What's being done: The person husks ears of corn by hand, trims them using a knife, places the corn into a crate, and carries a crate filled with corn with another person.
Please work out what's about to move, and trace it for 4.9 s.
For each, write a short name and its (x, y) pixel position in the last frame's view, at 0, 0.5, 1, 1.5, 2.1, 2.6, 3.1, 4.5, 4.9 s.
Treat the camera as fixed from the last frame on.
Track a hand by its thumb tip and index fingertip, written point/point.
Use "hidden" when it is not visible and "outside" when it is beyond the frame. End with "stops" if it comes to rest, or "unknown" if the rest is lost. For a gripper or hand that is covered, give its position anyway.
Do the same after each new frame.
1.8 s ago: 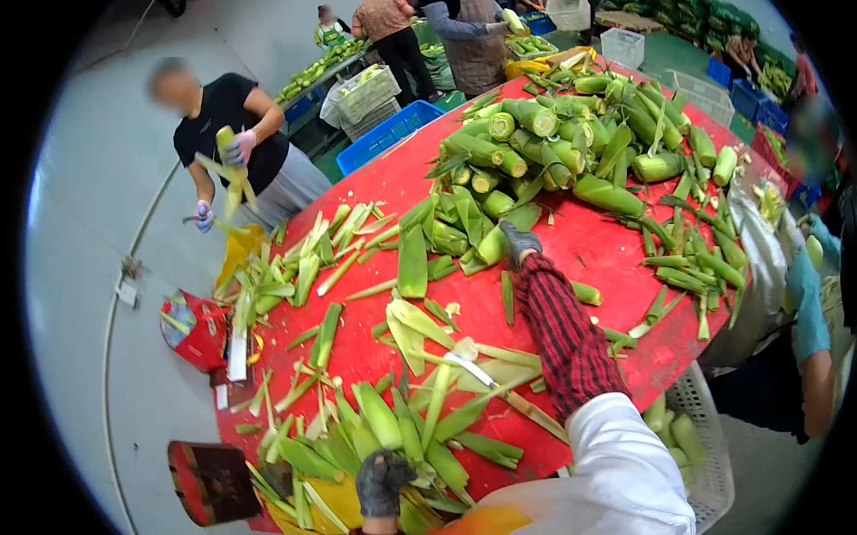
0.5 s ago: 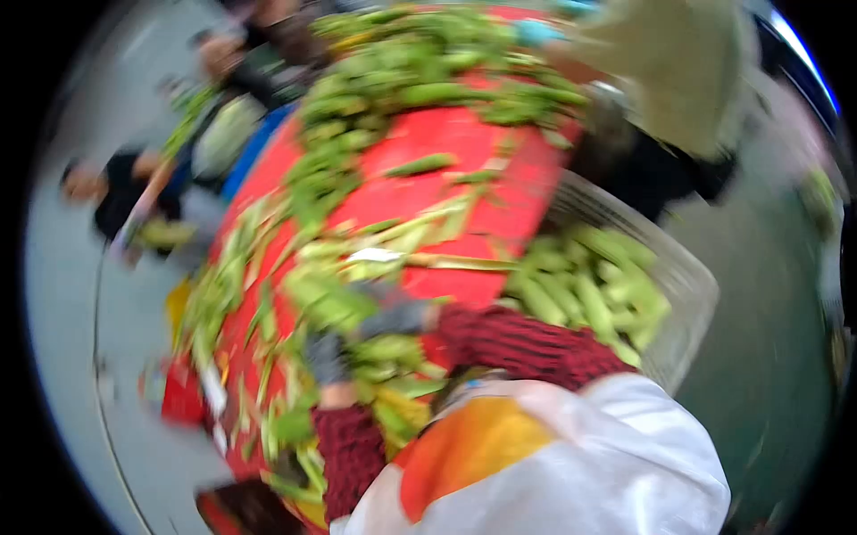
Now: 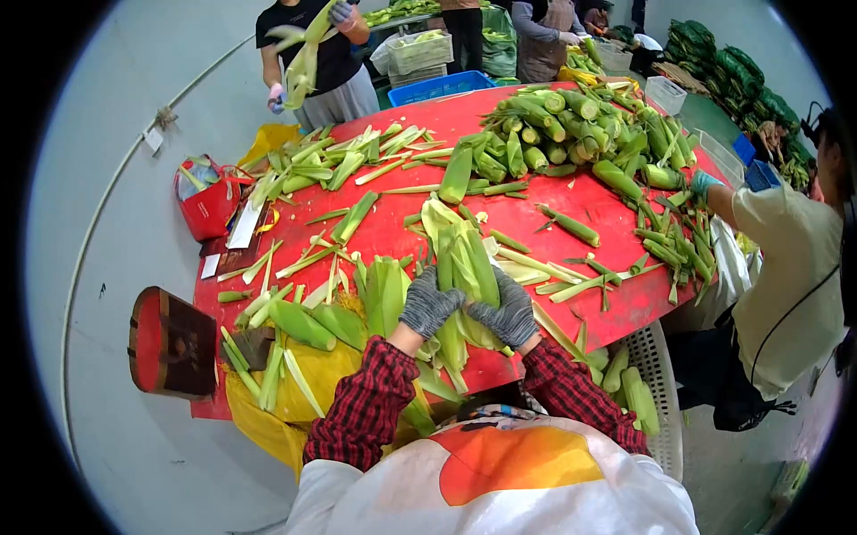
ear of corn: (465, 265) (482, 288) (521, 266) (476, 273) (478, 289) (325, 353) hidden hidden hidden
ear of corn: hidden hidden hidden hidden hidden hidden hidden (518, 166) (493, 172)
left hand: (459, 293)/(451, 272) (448, 303)/(449, 289) (382, 285)/(371, 273) (457, 285)/(457, 255) (457, 293)/(456, 276) (329, 364)/(309, 345) outside (417, 267)/(414, 257) (469, 201)/(458, 193)
right hand: (467, 304)/(478, 267) (497, 294)/(482, 286) (530, 277)/(519, 257) (483, 302)/(487, 245) (468, 322)/(472, 264) (353, 376)/(332, 325) (338, 378)/(323, 362) (516, 167)/(530, 175) (500, 220)/(497, 205)

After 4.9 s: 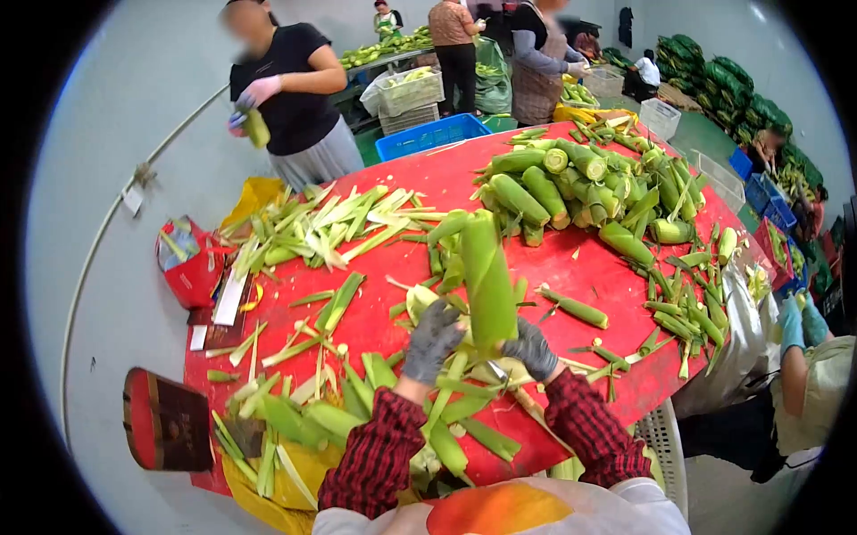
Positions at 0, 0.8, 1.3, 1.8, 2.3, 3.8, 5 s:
ear of corn: (489, 281) (438, 433) (467, 437) (526, 412) (477, 416) (490, 410) (472, 445)
left hand: (459, 324)/(448, 305) (423, 468)/(410, 433) (430, 437)/(432, 427) (370, 413)/(365, 395) (457, 436)/(462, 412) (457, 408)/(462, 393) (446, 433)/(451, 401)
right hand: (497, 342)/(494, 317) (432, 478)/(445, 417) (485, 473)/(465, 428) (553, 420)/(522, 405) (462, 463)/(487, 421) (468, 436)/(489, 394) (481, 444)/(454, 392)

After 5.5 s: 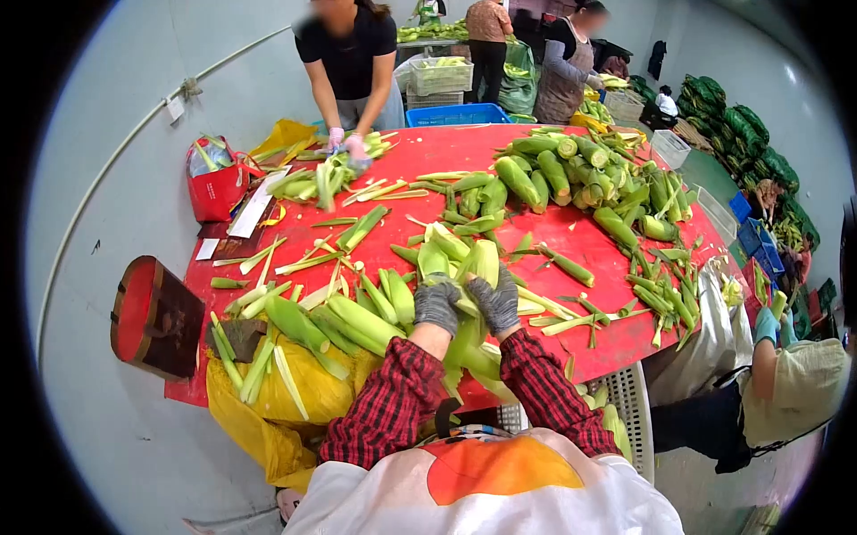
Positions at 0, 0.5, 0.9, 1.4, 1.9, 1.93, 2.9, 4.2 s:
ear of corn: (479, 278) (500, 279) (487, 303) (513, 264) (454, 232) (450, 236) (392, 264) (457, 354)
curved knife with wooden handle: hidden hidden hidden hidden hidden hidden (502, 301) (474, 362)
left hand: (447, 288)/(449, 289) (451, 279)/(428, 240) (472, 291)/(469, 266) (409, 310)/(405, 288) (475, 250)/(452, 217) (467, 246)/(446, 219) (361, 237)/(378, 237) (473, 382)/(456, 340)
right hand: (476, 274)/(487, 258) (523, 253)/(516, 234) (504, 283)/(483, 256) (536, 237)/(523, 234) (483, 208)/(477, 188) (482, 218)/(476, 189) (555, 300)/(562, 275) (495, 366)/(496, 348)

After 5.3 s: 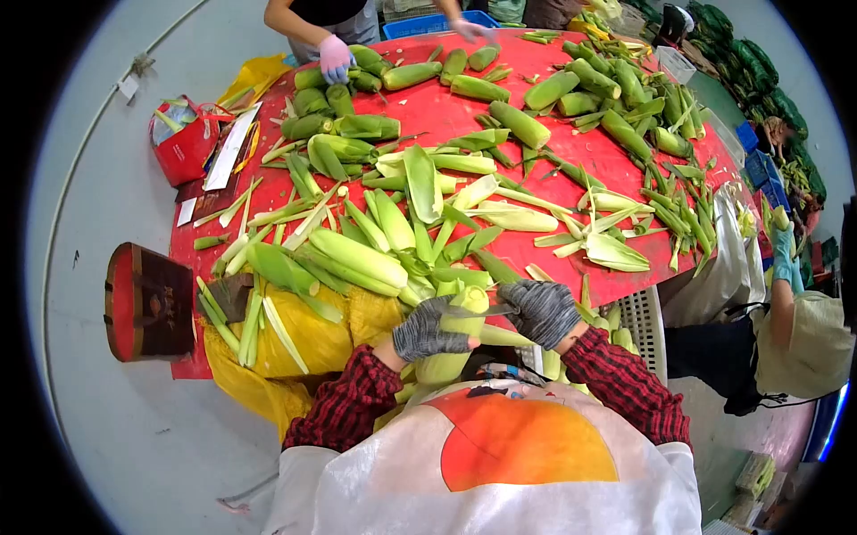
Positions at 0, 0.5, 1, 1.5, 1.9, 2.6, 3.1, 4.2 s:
ear of corn: (453, 334) (449, 339) (459, 316) (465, 235) (468, 282) (465, 330) (446, 290) hidden
ear of corn: (520, 124) (520, 124) (520, 124) (520, 124) (520, 124) (520, 124) (520, 124) (474, 129)
curved knife with wooden handle: (493, 310) (488, 313) (532, 274) (554, 236) (537, 255) (483, 337) (513, 273) (489, 132)
left hand: (475, 350)/(479, 315) (473, 343)/(478, 315) (480, 325)/(457, 289) (390, 234)/(425, 213) (485, 316)/(470, 261) (477, 364)/(469, 311) (455, 276)/(451, 244) (407, 263)/(404, 257)
right hand: (507, 307)/(505, 296) (504, 308)/(501, 296) (527, 289)/(525, 278) (535, 245)/(512, 242) (502, 277)/(504, 268) (492, 330)/(484, 305) (506, 285)/(507, 256) (499, 141)/(498, 126)

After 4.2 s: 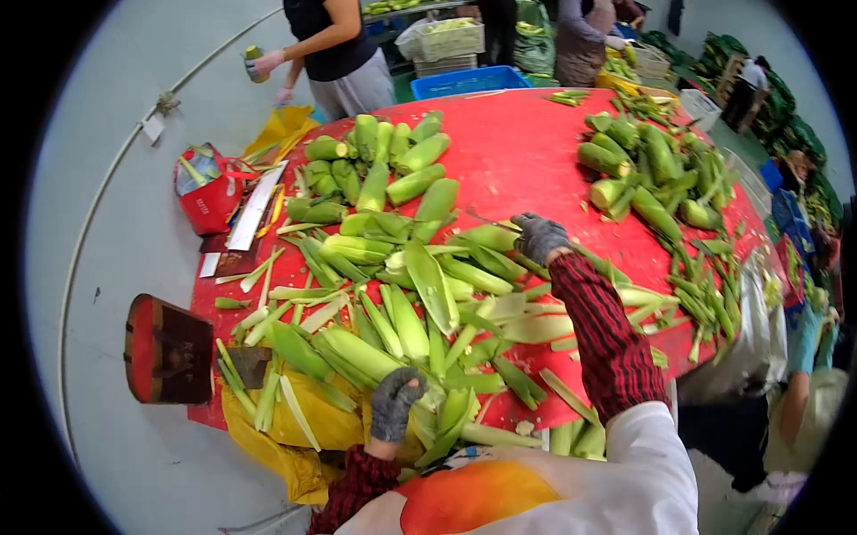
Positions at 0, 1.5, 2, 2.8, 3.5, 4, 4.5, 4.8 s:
ear of corn: (493, 238) (472, 430) (518, 430) (476, 448) (459, 455) (426, 432) (618, 461) hidden
curved knife with wooden handle: (512, 227) (525, 389) (553, 377) (518, 389) (513, 398) (488, 405) (614, 426) (659, 428)
left hand: (416, 383)/(414, 372) (452, 411)/(460, 387) (439, 405)/(448, 380) (497, 424)/(467, 376) (450, 414)/(479, 382) (470, 425)/(449, 383) (468, 359)/(467, 340) (431, 227)/(420, 218)
right hand: (521, 243)/(521, 225) (503, 438)/(497, 404) (535, 414)/(515, 392) (504, 424)/(519, 401) (506, 425)/(495, 407) (482, 417)/(500, 360) (607, 469)/(630, 457) (642, 427)/(640, 420)

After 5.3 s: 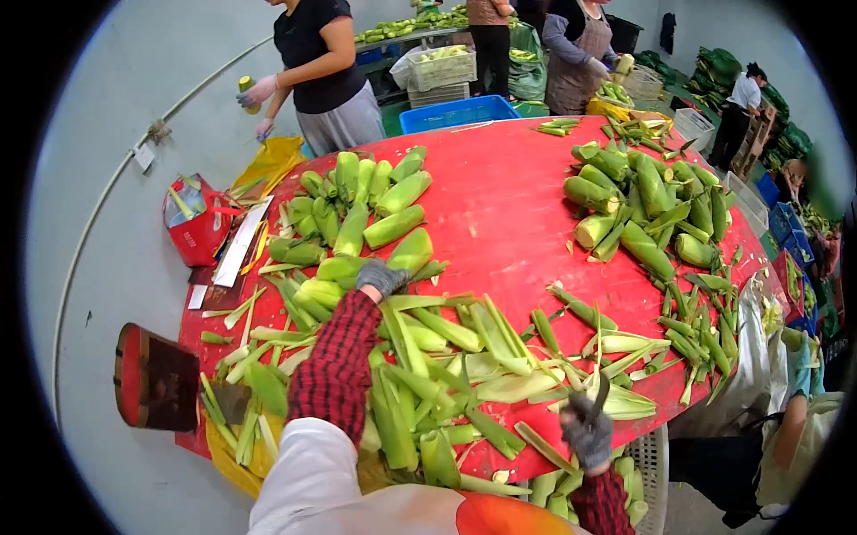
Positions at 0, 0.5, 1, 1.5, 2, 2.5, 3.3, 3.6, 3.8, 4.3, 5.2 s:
ear of corn: (408, 255) (367, 374) (391, 428) (424, 452) (441, 453) (427, 489) (474, 447) (471, 456) (465, 430) (537, 442) (520, 462)
curved knife with wooden handle: (595, 412) (447, 392) (556, 411) (451, 488) (519, 482) (642, 377) hidden hidden hidden (603, 424) (595, 450)
left hand: (405, 275)/(381, 264) (326, 346)/(325, 315) (357, 398)/(388, 397) (386, 421)/(419, 416) (409, 423)/(442, 420) (405, 457)/(450, 460) (453, 455)/(458, 427) (448, 450)/(450, 431) (457, 443)/(454, 434) (418, 409)/(395, 367) (432, 417)/(431, 399)
right hand: (561, 419)/(572, 397) (411, 414)/(416, 382) (519, 416)/(521, 407) (475, 476)/(457, 449) (475, 492)/(478, 461) (625, 362)/(611, 365) (460, 485)/(499, 442) (475, 490)/(481, 450) (470, 467)/(497, 428) (561, 440)/(562, 407) (546, 471)/(561, 429)

